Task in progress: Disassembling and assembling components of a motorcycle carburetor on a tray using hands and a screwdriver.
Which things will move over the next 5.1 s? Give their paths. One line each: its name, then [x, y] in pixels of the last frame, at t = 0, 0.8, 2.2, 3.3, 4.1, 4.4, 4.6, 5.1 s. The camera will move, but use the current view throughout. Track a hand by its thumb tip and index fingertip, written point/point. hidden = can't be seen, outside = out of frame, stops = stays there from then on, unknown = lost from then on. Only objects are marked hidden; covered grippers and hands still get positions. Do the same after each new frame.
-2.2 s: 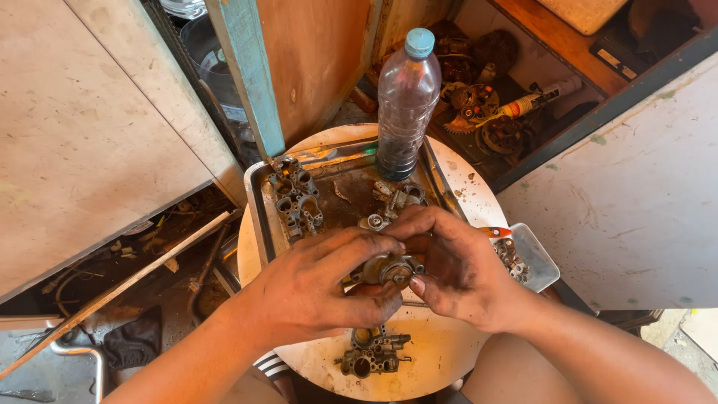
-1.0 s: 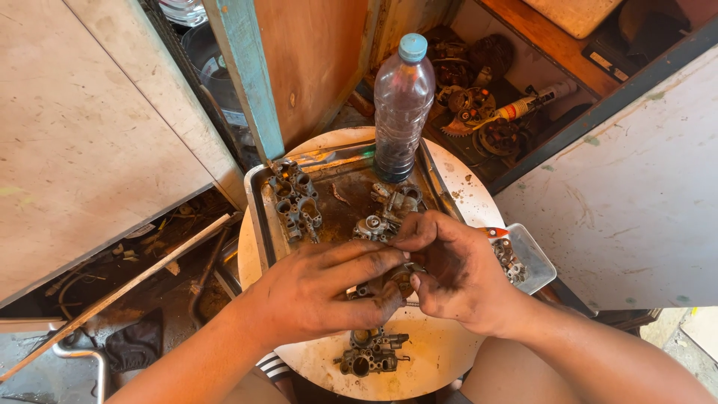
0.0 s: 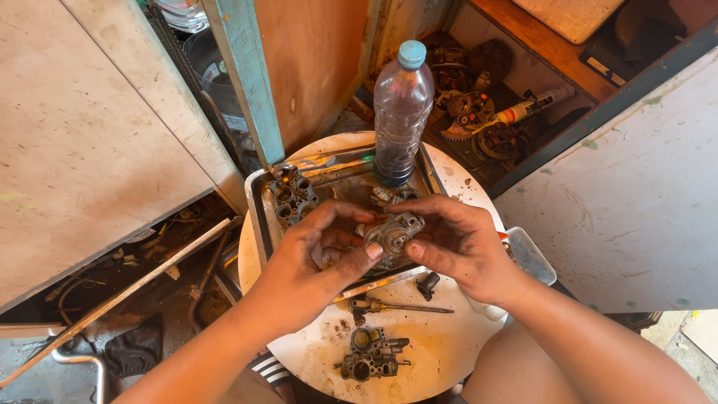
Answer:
carburetor cover with float: [393, 235] [393, 251] [386, 260] [281, 206] [299, 241] [312, 242] [303, 239] [295, 254]
left hand: [378, 249]/[376, 227] [385, 277]/[368, 263] [384, 282]/[362, 269] [296, 207]/[290, 193] [313, 263]/[309, 230] [318, 262]/[325, 234] [310, 255]/[311, 227] [297, 272]/[303, 243]
right hand: [411, 249]/[393, 212] [405, 265]/[395, 232] [400, 277]/[395, 247] [335, 278]/[332, 268] [335, 261]/[338, 254] [367, 238]/[365, 234] [365, 243]/[361, 241] [339, 273]/[329, 268]

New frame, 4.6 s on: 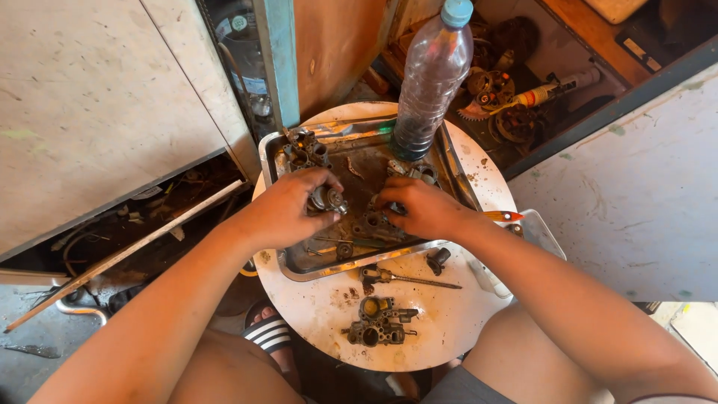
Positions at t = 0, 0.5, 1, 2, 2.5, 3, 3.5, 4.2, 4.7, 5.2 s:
carburetor cover with float: [328, 200] [314, 216] [312, 222] [342, 204] [350, 199] [360, 203] [369, 212] [375, 229] [364, 203] [304, 165]
left hand: [334, 216]/[336, 188] [316, 234]/[322, 207] [311, 242]/[321, 207] [362, 228]/[353, 191] [365, 219]/[360, 185] [369, 231]/[363, 192] [370, 232]/[367, 198] [375, 240]/[373, 209] [368, 214]/[372, 189] [304, 159]/[309, 149]
right hand: [386, 211]/[381, 209] [354, 240]/[344, 235] [350, 248]/[344, 239] [366, 204]/[353, 193] [371, 210]/[362, 184] [384, 218]/[378, 188] [384, 225]/[387, 207] [388, 249]/[393, 226] [404, 210]/[397, 183] [355, 230]/[350, 218]

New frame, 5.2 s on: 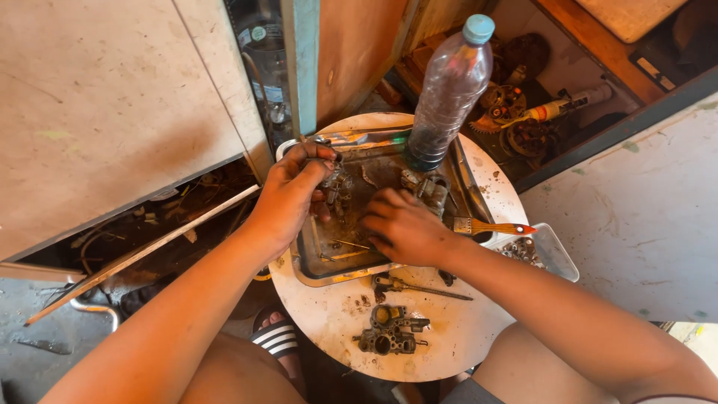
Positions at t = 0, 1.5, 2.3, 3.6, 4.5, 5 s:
carburetor cover with float: [328, 174] [402, 239] [420, 238] [410, 236] [410, 238] [405, 233]
left hand: [329, 168]/[332, 158] [420, 257]/[426, 227] [434, 259]/[438, 230] [429, 258]/[430, 231] [432, 262]/[426, 222] [422, 254]/[416, 217]
right hand: [370, 239]/[366, 227] [449, 244]/[448, 228] [459, 248]/[449, 232] [425, 237]/[454, 234] [435, 238]/[464, 243] [429, 233]/[447, 239]

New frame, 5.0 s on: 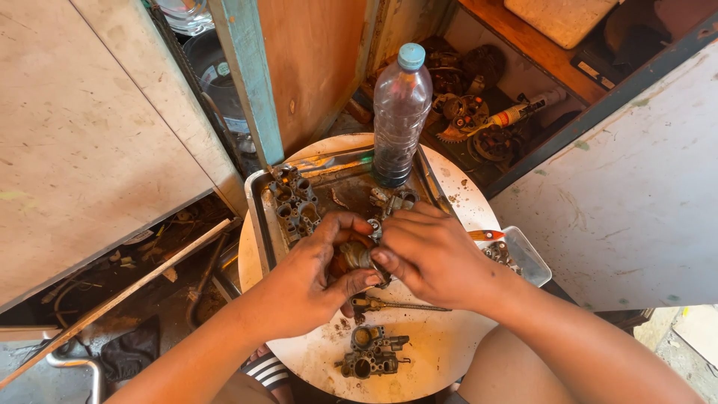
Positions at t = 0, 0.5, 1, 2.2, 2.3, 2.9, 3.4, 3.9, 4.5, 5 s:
carburetor cover with float: [357, 257] [360, 257] [355, 256] [347, 249] [348, 249] [352, 258] [339, 244] [344, 235] [387, 266] [389, 279]
long screwdriver with black and yellow handle: [394, 305] [394, 305] [394, 305] [394, 305] [394, 305] [394, 305] [394, 305] [372, 301] [589, 197] [550, 211]
left hand: [375, 276]/[369, 239] [376, 277]/[367, 236] [376, 278]/[368, 238] [366, 272]/[359, 224] [365, 274]/[361, 223] [360, 280]/[361, 232] [339, 268]/[341, 219] [364, 261]/[358, 220] [407, 295]/[408, 268] [409, 306]/[413, 280]
right hand: [375, 256]/[398, 258] [377, 241]/[399, 248] [378, 243]/[395, 248] [366, 239]/[387, 251] [366, 234]/[391, 254] [383, 255]/[365, 247] [361, 239]/[357, 246] [411, 309]/[382, 294] [554, 232]/[577, 150] [514, 234]/[541, 186]

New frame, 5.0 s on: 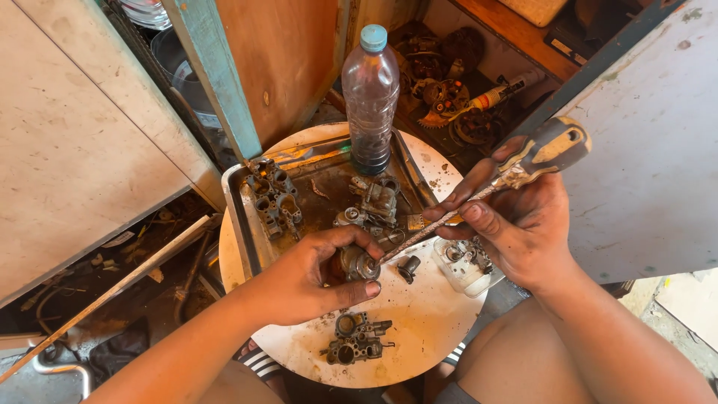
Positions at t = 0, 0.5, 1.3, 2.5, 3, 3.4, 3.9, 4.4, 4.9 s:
carburetor cover with float: [356, 264] [348, 265] [343, 275] [332, 281] [328, 271] [321, 275] stops
long screwdriver with black and yellow handle: [499, 185] [484, 196] [464, 252] [464, 245] [453, 222] [450, 244] [439, 251] [445, 250] [431, 283]
left hand: [376, 289]/[381, 263] [371, 283]/[375, 267] [356, 303]/[352, 286] [347, 308]/[341, 293] [342, 295]/[334, 281] [338, 300]/[329, 284] [326, 293]/[324, 281] [338, 302]/[329, 285] [332, 302]/[327, 290]
right hand: [471, 211]/[496, 162] [485, 216]/[537, 128] [523, 270]/[522, 209] [515, 245]/[525, 218] [516, 226]/[518, 173] [505, 251]/[489, 210] [470, 256]/[469, 239] [494, 262]/[490, 235] [446, 290]/[451, 277]

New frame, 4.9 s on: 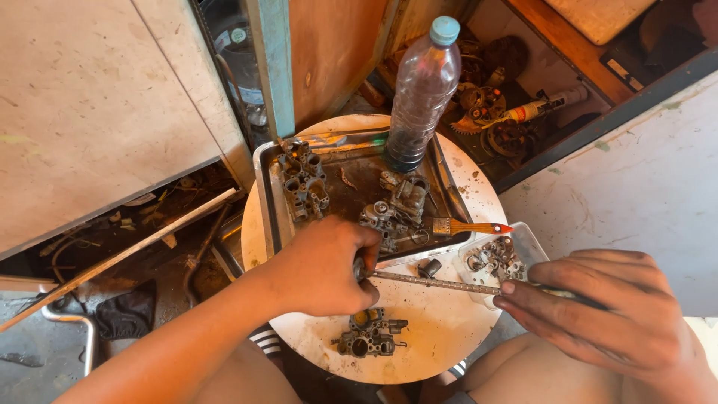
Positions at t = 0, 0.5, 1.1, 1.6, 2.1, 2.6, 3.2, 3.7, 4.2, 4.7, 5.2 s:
carburetor cover with float: [359, 267] [356, 259] [353, 255] [356, 254] [370, 225] [410, 214] [420, 206] [403, 209] [413, 206] [429, 194] [431, 193]
long screwdriver with black and yellow handle: [494, 291] [488, 282] [485, 273] [478, 267] [561, 219] [496, 166] [495, 186] [461, 188] [464, 176] [494, 170] [494, 165]
left hand: [367, 295]/[363, 282] [360, 280]/[360, 266] [356, 271]/[355, 257] [356, 268]/[352, 252] [392, 250]/[380, 218] [417, 230]/[412, 198] [419, 222]/[412, 197] [397, 219]/[396, 196] [316, 195]/[313, 182] [309, 227]/[315, 171] [365, 256]/[355, 209]
right hand: [501, 300]/[511, 288] [497, 291]/[503, 280] [494, 274]/[505, 273] [489, 266]/[493, 264] [566, 224]/[554, 205] [537, 206]/[493, 199] [440, 214]/[465, 216] [413, 215]/[453, 217] [424, 205]/[460, 212] [453, 193]/[487, 207] [449, 191]/[487, 208]

